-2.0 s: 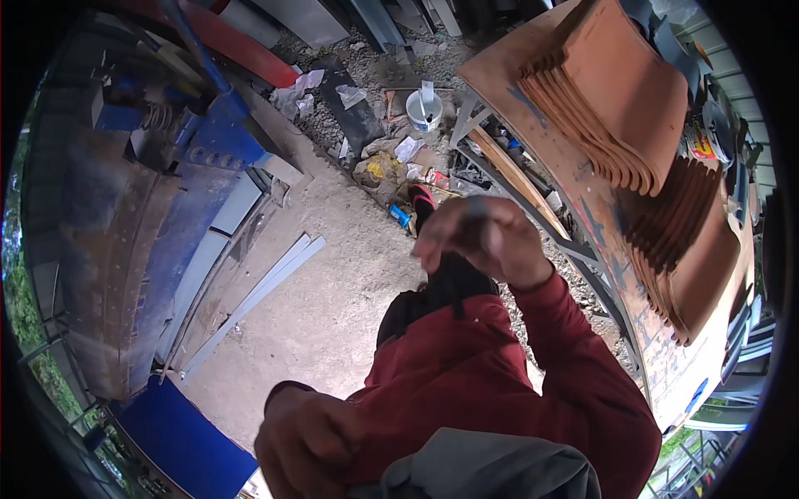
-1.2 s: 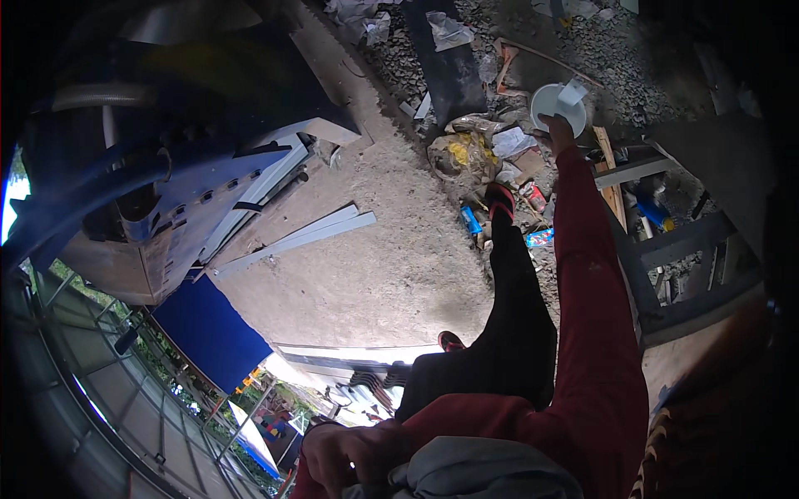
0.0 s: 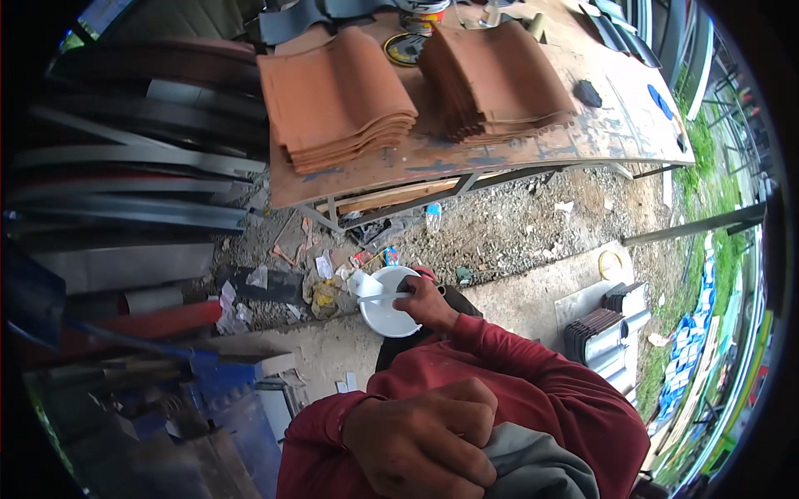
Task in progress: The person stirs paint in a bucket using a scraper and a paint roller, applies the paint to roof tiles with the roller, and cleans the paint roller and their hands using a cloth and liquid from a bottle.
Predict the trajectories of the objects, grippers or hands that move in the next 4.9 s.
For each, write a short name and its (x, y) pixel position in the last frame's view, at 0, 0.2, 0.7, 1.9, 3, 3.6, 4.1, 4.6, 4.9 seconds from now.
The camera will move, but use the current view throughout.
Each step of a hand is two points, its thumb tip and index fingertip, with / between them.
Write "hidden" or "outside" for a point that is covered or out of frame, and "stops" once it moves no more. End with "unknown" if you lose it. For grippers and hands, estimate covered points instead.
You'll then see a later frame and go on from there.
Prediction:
white paint bucket: (392, 303) (463, 280) (624, 209) (637, 107) stops
flat metal scraper: (365, 286) (450, 254) (624, 171) (633, 86) (641, 98) (646, 107) (644, 89) (639, 90) (642, 105)
small paint roller with black handle: (390, 296) (465, 276) (637, 190) (651, 108) (660, 107) (659, 120) (656, 127) (653, 134) (651, 143)
left hand: outside (549, 466)/(539, 463) (581, 238)/(577, 243) (636, 120)/(643, 106) (638, 97)/(636, 94) (643, 107)/(643, 103) (643, 83)/(639, 81) (640, 90)/(635, 88) (642, 105)/(638, 103)
right hand: (396, 305)/(400, 296) (475, 286)/(478, 282) (638, 190)/(636, 191) (654, 112)/(658, 112) (665, 123)/(665, 118) (677, 156)/(677, 147) (673, 168)/(672, 152) (662, 163)/(660, 154) (664, 172)/(662, 162)

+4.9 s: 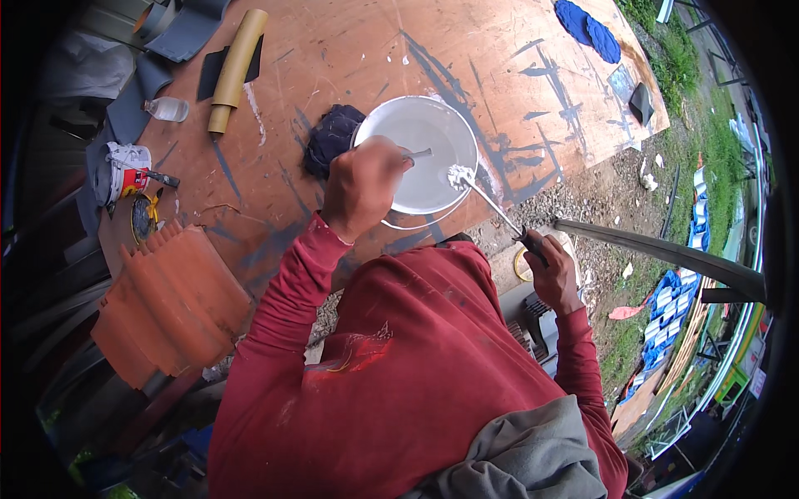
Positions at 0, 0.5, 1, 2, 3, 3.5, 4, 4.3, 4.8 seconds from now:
flat metal scraper: (416, 155) (402, 149) (405, 125) (416, 145) (408, 161) (392, 124) stops
small paint roller with black handle: (491, 203) (463, 189) stops
clear bottle: (167, 109) (167, 109) (167, 109) (177, 104) (197, 184) (295, 262) (301, 286) (302, 286) (336, 295)
small gold bottle cap: (147, 105) (147, 105) (147, 105) (153, 99) (153, 189) (263, 273) (277, 301) (305, 298) (351, 291)
left hand: (410, 158)/(402, 152) (394, 152)/(385, 139) (313, 196)/(313, 196) (168, 92)/(157, 90) (178, 167)/(162, 164) (292, 253)/(284, 242) (302, 271)/(288, 280) (293, 267)/(289, 282) (332, 272)/(321, 286)
right hand: (529, 255)/(528, 233) (439, 171)/(440, 129) (408, 130)/(408, 124) (445, 148)/(434, 140) (420, 167)/(417, 156) (407, 298)/(396, 284) (321, 281)/(301, 257) (320, 282)/(303, 259) (351, 291)/(345, 263)

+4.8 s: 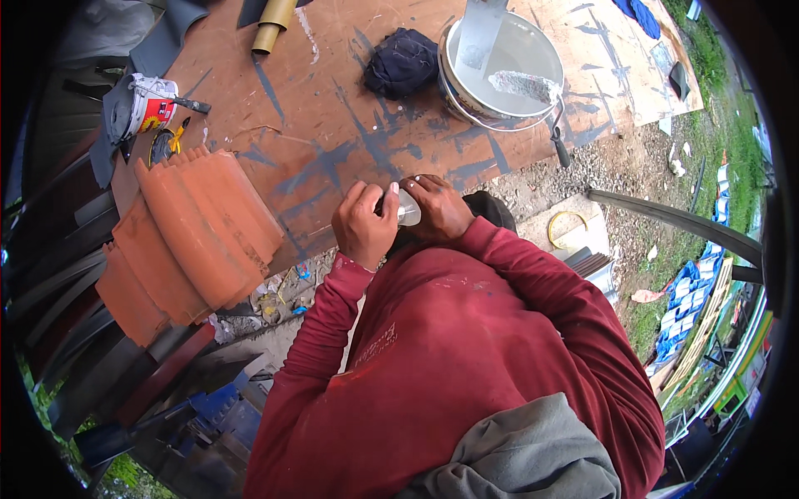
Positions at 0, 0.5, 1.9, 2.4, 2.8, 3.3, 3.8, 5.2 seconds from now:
clear bottle: (404, 208) (448, 212) (464, 203) (466, 209) (529, 155) (565, 148) (569, 141) (509, 284)
small gold bottle cap: (460, 195) (509, 197) hidden hidden hidden hidden hidden hidden
left hand: (395, 188)/(380, 204) (430, 174)/(425, 172) (443, 210)/(457, 196) (422, 201)/(433, 183) (378, 191)/(371, 173) (373, 197)/(362, 181) (372, 197)/(362, 181) (417, 245)/(417, 237)
right hand: (406, 220)/(403, 186) (433, 225)/(440, 194) (446, 219)/(450, 199) (449, 222)/(454, 196) (501, 188)/(521, 131) (537, 146)/(548, 102) (541, 144)/(552, 92) (498, 280)/(512, 286)

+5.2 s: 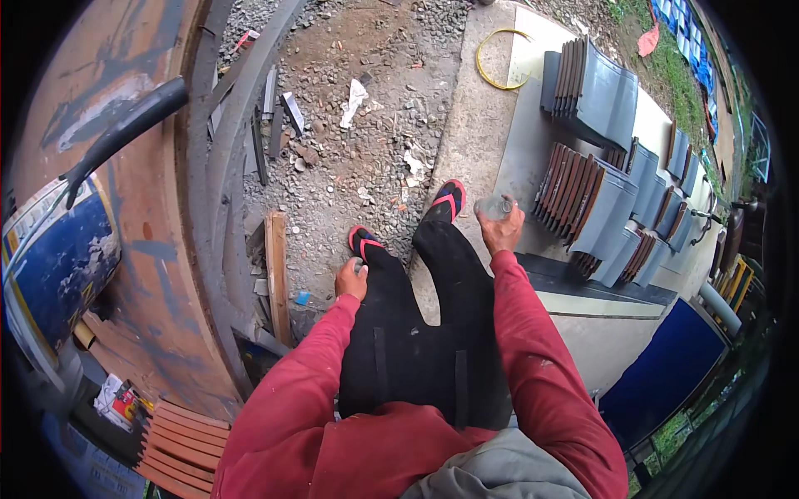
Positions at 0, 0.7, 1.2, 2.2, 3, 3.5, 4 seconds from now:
clear bottle: (494, 208) (532, 171) (529, 168) (529, 168) (529, 168) (529, 168) hidden
small gold bottle cap: hidden hidden (414, 176) (562, 155) (557, 159) (563, 171) hidden
left hand: (364, 267)/(357, 258) (330, 193)/(319, 192) (395, 196)/(392, 191) (497, 270)/(498, 259) (500, 266)/(500, 258) (474, 268)/(464, 260) (342, 339)/(339, 327)
right hand: (481, 210)/(505, 196) (521, 178)/(539, 179) (475, 196)/(474, 193) (540, 174)/(539, 173) (540, 177)/(535, 176) (468, 284)/(460, 287) (570, 111)/(559, 99)

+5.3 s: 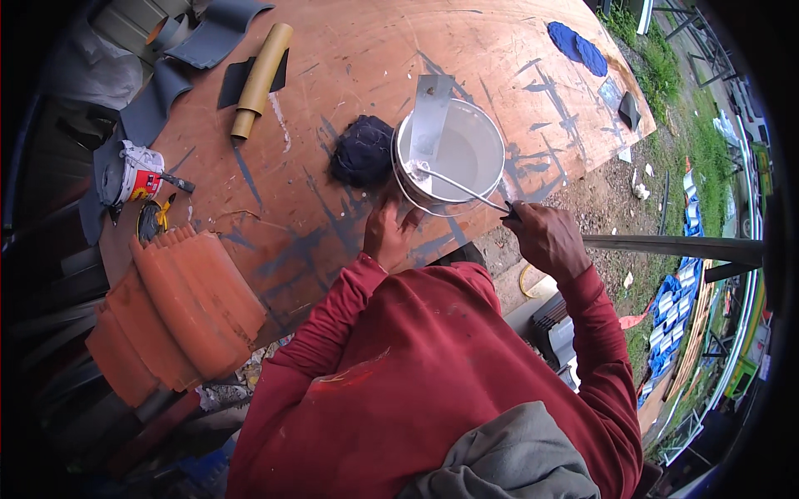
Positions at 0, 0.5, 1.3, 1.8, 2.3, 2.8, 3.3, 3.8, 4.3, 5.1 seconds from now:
flat metal scraper: (429, 119) (429, 119) (429, 119) (429, 119) (429, 119) (432, 168) (439, 147) (443, 166) (458, 146) (456, 127)
small paint roller with black handle: (464, 190) (478, 212) (523, 192) (512, 173) (499, 213) stops
left hand: (421, 211)/(402, 179) (429, 216)/(407, 173) (423, 215)/(403, 170) (419, 225)/(403, 186) (358, 244)/(343, 219) (354, 248)/(350, 228) stops
right hand: (513, 223)/(523, 219) (520, 249)/(527, 244) (545, 238)/(554, 240) (520, 218)/(524, 214) (491, 127)/(504, 85) (436, 169)/(441, 160) (447, 147)/(447, 144) (445, 178)/(443, 169) (461, 149)/(464, 147) (457, 132)/(466, 140)

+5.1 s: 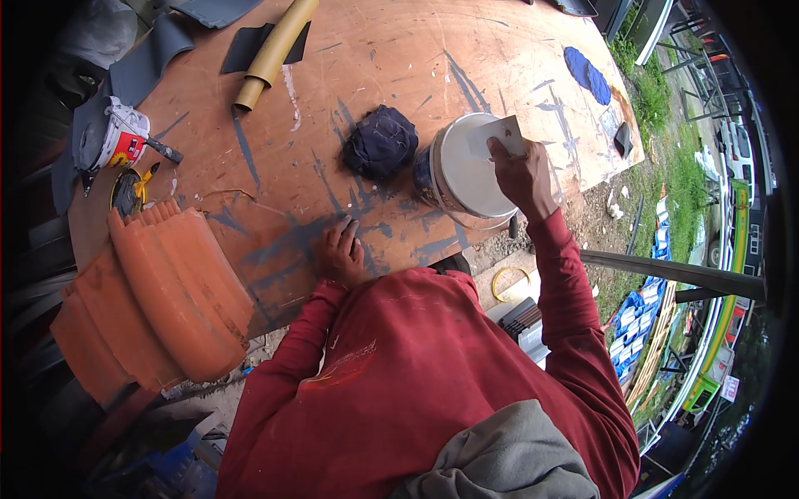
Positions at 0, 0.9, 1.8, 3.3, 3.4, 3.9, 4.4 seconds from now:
flat metal scraper: (497, 138) (487, 158) (497, 168) (497, 181) (506, 170) (475, 181) (493, 166)
left hand: (356, 242)/(355, 222) (414, 188)/(403, 163) (450, 178)/(426, 143) stops
right hand: (491, 142)/(496, 151) (495, 160)/(493, 155) (496, 176)/(493, 170) (503, 181)/(506, 180) (513, 170)/(513, 171) (474, 190)/(470, 181) (494, 177)/(491, 171)

